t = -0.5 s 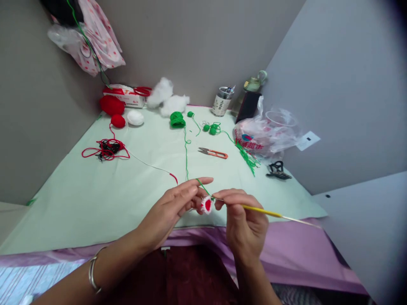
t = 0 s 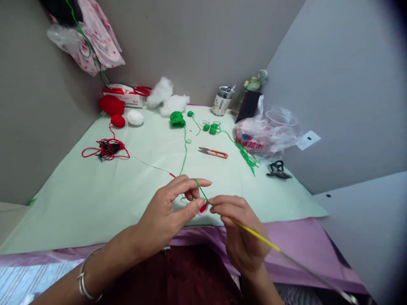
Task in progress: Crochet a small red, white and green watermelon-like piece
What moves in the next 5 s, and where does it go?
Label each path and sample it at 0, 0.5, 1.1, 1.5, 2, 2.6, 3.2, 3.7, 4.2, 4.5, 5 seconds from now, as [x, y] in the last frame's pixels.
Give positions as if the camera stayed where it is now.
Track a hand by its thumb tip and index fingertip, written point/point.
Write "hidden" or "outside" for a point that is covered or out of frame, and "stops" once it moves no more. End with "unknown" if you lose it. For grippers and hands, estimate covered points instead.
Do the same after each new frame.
yellow-handled crochet hook: [258, 236] [222, 256] [250, 214] [249, 206] [249, 197] [240, 246] [237, 243] [226, 232] [249, 201] [251, 197] [247, 241]
left hand: [203, 200]/[212, 186] [216, 211]/[215, 184] [212, 200]/[210, 179] [210, 198]/[210, 181] [206, 201]/[211, 186] [209, 201]/[208, 177] [208, 198]/[209, 181] [209, 196]/[208, 177] [212, 205]/[214, 185] [208, 200]/[212, 187] [207, 197]/[206, 179]
right hand: [222, 213]/[211, 212] [213, 217]/[201, 208] [217, 204]/[208, 200] [223, 197]/[214, 198] [233, 195]/[221, 197] [211, 215]/[201, 207] [214, 211]/[205, 203] [210, 206]/[201, 197] [223, 194]/[215, 194] [235, 195]/[222, 198] [219, 215]/[206, 210]

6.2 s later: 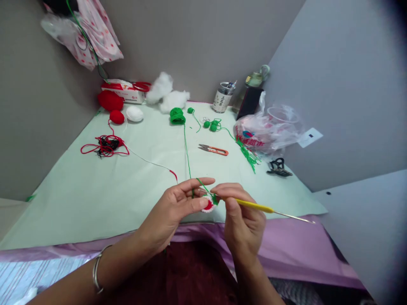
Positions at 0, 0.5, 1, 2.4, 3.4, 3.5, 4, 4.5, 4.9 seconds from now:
yellow-handled crochet hook: [255, 206] [252, 201] [267, 212] [251, 196] [228, 235] [245, 224] [257, 198] [261, 201] [262, 208]
small red, white and green crochet piece: [209, 203] [208, 201] [206, 202] [206, 202] [203, 198] [206, 200] stops
right hand: [230, 196]/[220, 197] [227, 194]/[218, 193] [237, 203]/[225, 201] [226, 191]/[218, 191] [211, 206]/[203, 195] [217, 204]/[209, 195] [237, 193]/[223, 193] [238, 196]/[225, 196] [235, 201]/[222, 201]

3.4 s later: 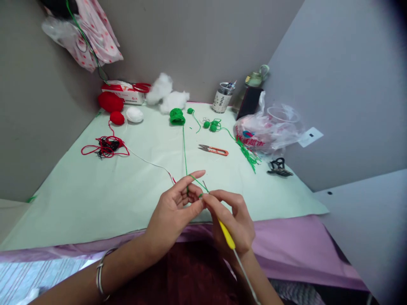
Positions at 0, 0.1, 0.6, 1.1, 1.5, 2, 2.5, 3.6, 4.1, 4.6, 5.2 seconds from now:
yellow-handled crochet hook: [227, 235] [244, 224] [256, 197] [260, 201] [260, 207] [224, 245] [237, 243] [228, 241] [260, 212] [218, 236] [243, 194]
left hand: [210, 198]/[206, 173] [212, 197]/[207, 173] [209, 195]/[209, 178] [209, 194]/[210, 180] [209, 196]/[209, 181] [208, 195]/[204, 173] [215, 200]/[208, 176] [202, 197]/[207, 170] [208, 194]/[203, 170] [211, 194]/[207, 172] [209, 199]/[209, 180]
right hand: [210, 206]/[202, 195] [216, 204]/[207, 195] [236, 193]/[222, 193] [237, 196]/[224, 196] [234, 200]/[221, 201] [210, 208]/[198, 199] [212, 209]/[205, 204] [211, 212]/[200, 202] [231, 203]/[221, 199] [208, 206]/[201, 196] [224, 192]/[215, 190]

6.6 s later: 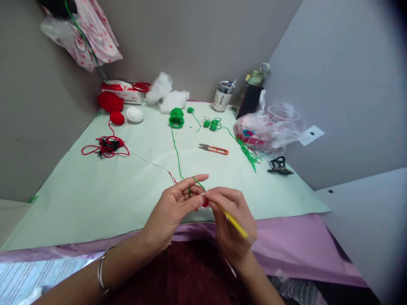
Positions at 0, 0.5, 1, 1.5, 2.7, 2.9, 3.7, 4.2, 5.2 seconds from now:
yellow-handled crochet hook: [236, 225] [246, 199] [244, 193] [258, 205] [240, 197] [236, 201] [213, 181] [196, 158] [172, 169]
small red, white and green crochet piece: [205, 202] [209, 201] [207, 199] [204, 198] [207, 198] [204, 198] [192, 170] [180, 157] [180, 164]
orange thread snips: [214, 149] [214, 149] [214, 149] [214, 149] [214, 149] [214, 149] [214, 149] [214, 149] [189, 171]
left hand: [211, 194]/[209, 175] [212, 201]/[210, 179] [208, 193]/[211, 183] [207, 191]/[209, 179] [212, 192]/[209, 183] [209, 187]/[204, 190] [197, 157]/[189, 165] [184, 143]/[179, 152] [180, 156]/[174, 159]
right hand: [212, 204]/[204, 195] [219, 192]/[211, 192] [227, 189]/[219, 190] [231, 197]/[219, 196] [219, 190]/[210, 190] [212, 194]/[205, 189] [199, 167]/[196, 177] [202, 149]/[197, 154] [198, 168]/[186, 188]

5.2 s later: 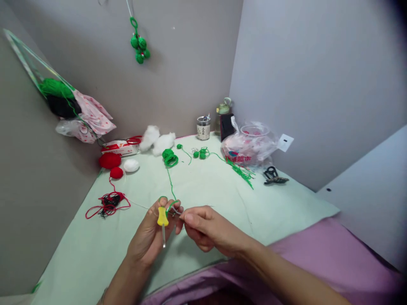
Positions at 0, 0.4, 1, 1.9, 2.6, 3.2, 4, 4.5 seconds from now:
yellow-handled crochet hook: [163, 218] [163, 220] [162, 217] [191, 212] [215, 220] [217, 212] [233, 232] [219, 260]
small red, white and green crochet piece: [169, 211] [169, 213] [166, 215] [173, 219] [191, 224] [192, 227] stops
orange thread snips: [180, 213] [180, 216] [183, 214] hidden [211, 181] stops
left hand: [166, 205]/[165, 206] [168, 207]/[166, 208] [159, 207]/[160, 208] [173, 203]/[171, 208] [191, 220]/[187, 203] [187, 219]/[187, 201] [186, 219]/[186, 206] [190, 219]/[192, 204]
right hand: [182, 213]/[179, 233] [180, 209]/[177, 234] [187, 206]/[181, 231] [192, 204]/[196, 185] [195, 216]/[190, 216] [202, 212]/[195, 216] [209, 228]/[197, 233] [199, 234]/[185, 228]

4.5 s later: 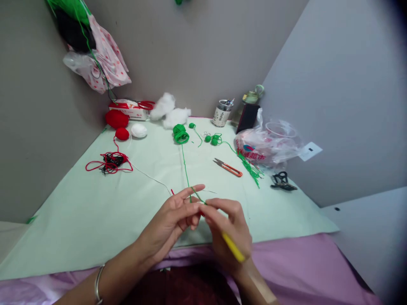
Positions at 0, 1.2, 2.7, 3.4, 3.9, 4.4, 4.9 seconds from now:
yellow-handled crochet hook: [233, 247] [248, 201] [243, 211] [252, 205] [237, 250] [244, 218] [241, 213]
left hand: [206, 199]/[204, 184] [206, 198]/[207, 188] [209, 201]/[208, 188] [207, 199]/[208, 192] [209, 203]/[204, 186] stops
right hand: [210, 215]/[201, 207] [231, 198]/[217, 202] [218, 202]/[209, 204] [231, 201]/[219, 204] [212, 218]/[201, 208] [218, 205]/[209, 205] [220, 203]/[211, 205]

